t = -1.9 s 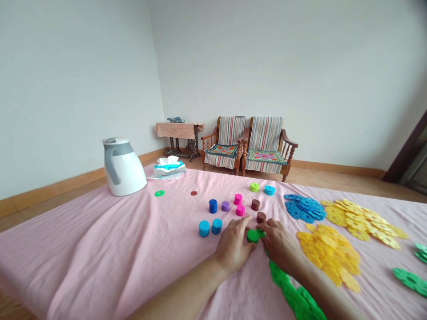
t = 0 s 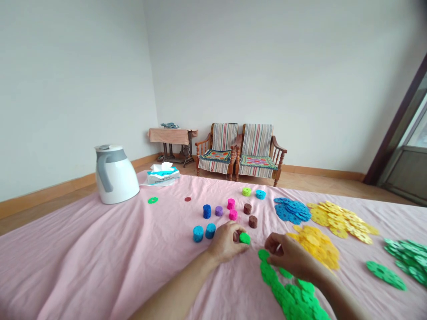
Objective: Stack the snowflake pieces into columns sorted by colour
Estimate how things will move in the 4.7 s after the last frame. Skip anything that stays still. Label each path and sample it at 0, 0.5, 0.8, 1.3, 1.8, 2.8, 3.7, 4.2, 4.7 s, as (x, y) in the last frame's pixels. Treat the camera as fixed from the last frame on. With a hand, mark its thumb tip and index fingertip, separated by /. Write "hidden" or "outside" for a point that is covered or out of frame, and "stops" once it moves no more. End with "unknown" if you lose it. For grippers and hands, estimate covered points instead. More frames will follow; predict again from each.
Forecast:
green snowflake piece: (264, 254) (251, 239) (245, 236) (245, 237) (245, 237) hidden hidden hidden hidden
green snowflake piece: hidden (263, 256) (263, 256) (263, 256) (263, 253) (245, 236) hidden hidden hidden
green snowflake piece: hidden hidden hidden (265, 268) (265, 268) (265, 268) (248, 235) (245, 234) (244, 236)
right hand: (274, 259)/(269, 254) (257, 241)/(259, 247) (251, 237)/(252, 246) (267, 249)/(267, 249) (266, 252)/(269, 251) (254, 231)/(257, 235) (252, 233)/(255, 236) (249, 229)/(253, 233) (261, 244)/(251, 244)

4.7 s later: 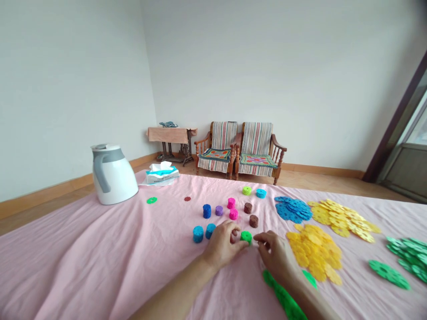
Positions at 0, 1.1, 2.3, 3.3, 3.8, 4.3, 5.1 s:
green snowflake piece: hidden hidden hidden (264, 241) (245, 234) (246, 235) hidden
green snowflake piece: hidden hidden hidden (267, 273) (267, 273) (267, 273) (246, 234)
left hand: (248, 245)/(243, 235) (245, 244)/(241, 246) (249, 244)/(240, 245) (251, 245)/(250, 230) (252, 243)/(251, 241) (252, 245)/(251, 234) (255, 241)/(252, 237)
right hand: (261, 244)/(251, 243) (260, 246)/(249, 244) (261, 244)/(252, 246) (264, 240)/(269, 244) (248, 233)/(253, 236) (268, 261)/(266, 258) (250, 233)/(253, 235)

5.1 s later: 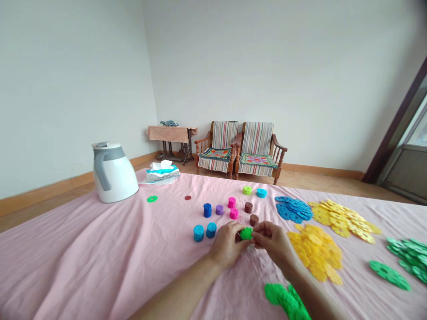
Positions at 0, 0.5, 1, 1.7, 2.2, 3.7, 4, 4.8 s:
left hand: (255, 240)/(252, 236) (250, 245)/(252, 234) (246, 244)/(242, 243) (247, 245)/(251, 222) (243, 242)/(250, 222) (242, 244)/(244, 235) (242, 243)/(241, 245) (243, 243)/(243, 232)
right hand: (251, 232)/(254, 234) (256, 233)/(256, 234) (257, 242)/(253, 245) (262, 238)/(255, 239) (265, 239)/(256, 238) (261, 243)/(251, 244) (260, 244)/(250, 248) (260, 244)/(251, 248)

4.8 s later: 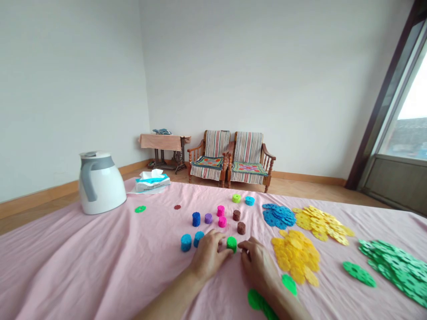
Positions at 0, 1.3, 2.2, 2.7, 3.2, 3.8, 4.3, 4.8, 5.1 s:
small heap of green snowflake pieces: (262, 304) (262, 304) (262, 304) (262, 304) (260, 286) (268, 282) (280, 296) (254, 282) (254, 282)
left hand: (230, 251)/(230, 240) (230, 250)/(232, 247) (217, 250)/(226, 249) (237, 282)/(252, 291) (242, 286)/(248, 287) outside (292, 316)/(281, 295) (243, 253)/(249, 253) (222, 235)/(229, 234)
right hand: (246, 252)/(238, 256) (246, 253)/(234, 244) (250, 251)/(241, 253) outside/(280, 297) (268, 288)/(255, 278) (285, 230)/(285, 238) (281, 234)/(280, 243) (265, 257)/(266, 264) (272, 291)/(262, 276)

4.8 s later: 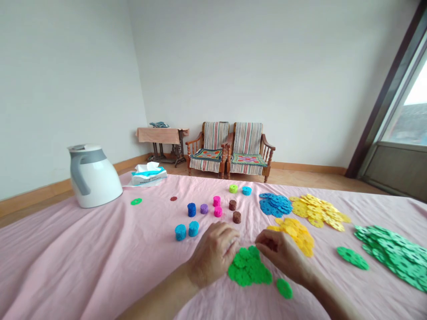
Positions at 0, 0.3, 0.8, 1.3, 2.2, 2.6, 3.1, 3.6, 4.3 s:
green snowflake piece: hidden hidden (257, 269) (237, 231) (227, 231) stops
green snowflake piece: hidden hidden hidden hidden hidden hidden hidden (243, 255) (244, 230)
left hand: (235, 242)/(242, 242) (216, 224)/(222, 224) (216, 227)/(223, 226) (227, 238)/(228, 224) (226, 238)/(229, 229) (227, 239)/(227, 226) (228, 237)/(230, 230) (224, 227)/(225, 222) (223, 225)/(225, 222)
right hand: (259, 245)/(259, 251) (264, 277)/(255, 263) (262, 275)/(260, 270) (238, 227)/(243, 231) (232, 224)/(233, 227) (238, 233)/(235, 230) (233, 235)/(230, 235) (247, 260)/(239, 250) (247, 231)/(245, 233)

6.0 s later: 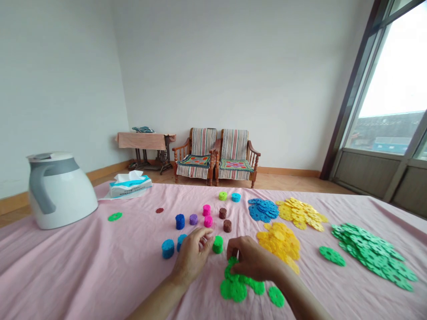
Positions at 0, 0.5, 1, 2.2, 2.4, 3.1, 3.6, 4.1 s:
green snowflake piece: (233, 263) (234, 237) (235, 232) (233, 246) (231, 246) (230, 244) hidden hidden
green snowflake piece: hidden hidden hidden (232, 276) (232, 276) (232, 273) (235, 242) (234, 245)
left hand: (213, 237)/(215, 234) (213, 236)/(215, 233) (212, 237)/(214, 232) (219, 242)/(224, 236) (218, 239)/(221, 234) stops
right hand: (237, 272)/(229, 263) (235, 239)/(235, 243) (236, 231)/(235, 233) (239, 252)/(233, 240) (238, 253)/(232, 248) (241, 279)/(230, 276) (237, 245)/(236, 243) (238, 250)/(232, 244)

